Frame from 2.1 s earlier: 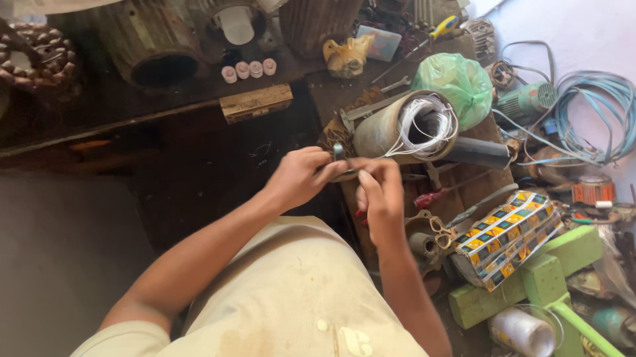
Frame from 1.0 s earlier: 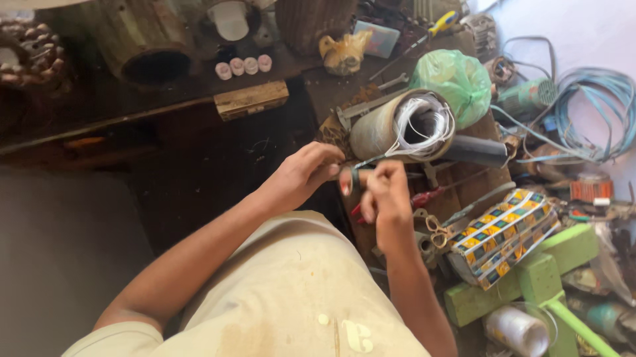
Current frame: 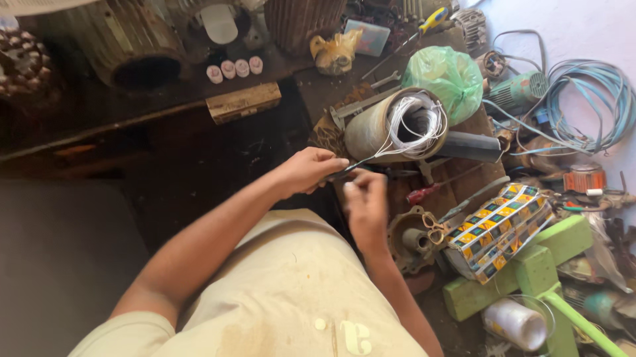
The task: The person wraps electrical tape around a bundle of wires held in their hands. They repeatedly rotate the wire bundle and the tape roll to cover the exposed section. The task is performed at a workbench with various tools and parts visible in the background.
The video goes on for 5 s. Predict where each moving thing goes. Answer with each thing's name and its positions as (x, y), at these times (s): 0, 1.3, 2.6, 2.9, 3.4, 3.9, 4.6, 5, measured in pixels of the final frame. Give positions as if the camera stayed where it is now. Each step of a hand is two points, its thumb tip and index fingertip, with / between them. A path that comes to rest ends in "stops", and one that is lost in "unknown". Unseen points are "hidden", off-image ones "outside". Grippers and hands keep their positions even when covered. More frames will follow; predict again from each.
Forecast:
roll of black electrical tape: hidden (356, 170) (368, 161) (362, 170) (360, 143) (367, 138) (374, 139) (368, 166)
partly taped wire bundle: (351, 168) (367, 172) (364, 169) (370, 160) (374, 155) (377, 152) (385, 153) (377, 156)
left hand: (344, 161)/(332, 179) (346, 180)/(339, 177) (353, 174)/(353, 165) (364, 155)/(349, 166) (369, 149)/(352, 160) (369, 159)/(357, 151) (382, 148)/(368, 158) (383, 141)/(368, 157)
right hand: (348, 182)/(353, 181) (361, 186)/(369, 175) (394, 165)/(395, 163) (360, 180)/(367, 175) (380, 165)/(386, 162) (397, 154)/(395, 146) (376, 167)/(384, 159) (369, 173)/(378, 168)

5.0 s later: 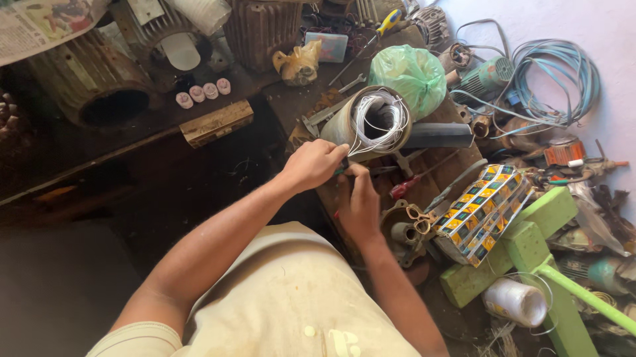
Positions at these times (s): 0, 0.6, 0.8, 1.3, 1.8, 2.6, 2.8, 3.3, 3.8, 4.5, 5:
roll of black electrical tape: (343, 168) (344, 159) (344, 166) (341, 185) (338, 209) (327, 209) (306, 211) (281, 203) (275, 193) (278, 185) (279, 194)
partly taped wire bundle: (349, 157) (349, 153) (349, 153) (347, 149) (343, 148) (296, 179) (302, 189) (306, 193) (313, 191) (313, 192) (328, 180)
left hand: (351, 141)/(342, 159) (342, 165)/(343, 152) (340, 162)/(341, 151) (344, 152)/(342, 146) (347, 160)/(333, 152) (270, 197)/(272, 188) (258, 211)/(265, 193) (265, 213)/(270, 190) (276, 218)/(271, 209) (286, 192)/(282, 205) (284, 215)/(280, 198)
right hand: (345, 174)/(352, 168) (373, 150)/(374, 144) (351, 164)/(349, 156) (346, 158)/(343, 149) (329, 226)/(334, 180) (328, 221)/(322, 214) (310, 224)/(304, 221) (275, 219)/(283, 209) (283, 205)/(297, 190) (311, 207)/(318, 202) (294, 209)/(296, 195)

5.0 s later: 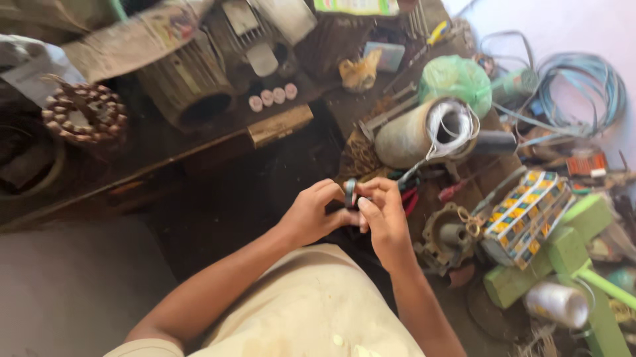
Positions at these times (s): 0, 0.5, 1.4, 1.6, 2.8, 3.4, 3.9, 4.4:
roll of black electrical tape: (351, 193) (361, 217) (359, 208) (359, 206) (356, 203) (361, 204) (361, 199) (352, 165)
partly taped wire bundle: (399, 181) (382, 193) (381, 182) (381, 186) (381, 176) (381, 185) (385, 180) (385, 170)
left hand: (356, 213)/(350, 198) (348, 210)/(347, 199) (361, 184)/(349, 202) (353, 196)/(348, 191) (362, 184)/(352, 190) (369, 187)/(358, 192) (365, 176)/(357, 197) (357, 181)/(344, 180)
right hand: (366, 207)/(367, 195) (373, 207)/(377, 207) (378, 201)/(382, 199) (368, 204)/(373, 202) (363, 201)/(371, 199) (368, 204)/(375, 201) (360, 204)/(366, 201) (372, 187)/(375, 185)

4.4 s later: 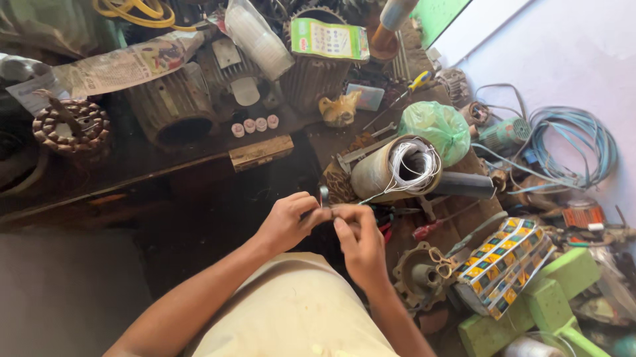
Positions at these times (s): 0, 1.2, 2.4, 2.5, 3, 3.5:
roll of black electrical tape: (324, 196) (341, 212) (340, 225) (352, 232) (341, 225) (350, 217)
partly taped wire bundle: (356, 204) (360, 204) (351, 216) (354, 212) (352, 211) (357, 205)
left hand: (328, 212)/(317, 211) (333, 234)/(332, 210) (341, 204)/(333, 223) (342, 208)/(337, 207) (346, 203)/(339, 218) (348, 199)/(339, 216)
right hand: (341, 219)/(345, 218) (368, 211)/(364, 214) (345, 232)/(351, 232) (365, 224)/(365, 226) (350, 229)/(354, 227) (352, 222)/(358, 220)

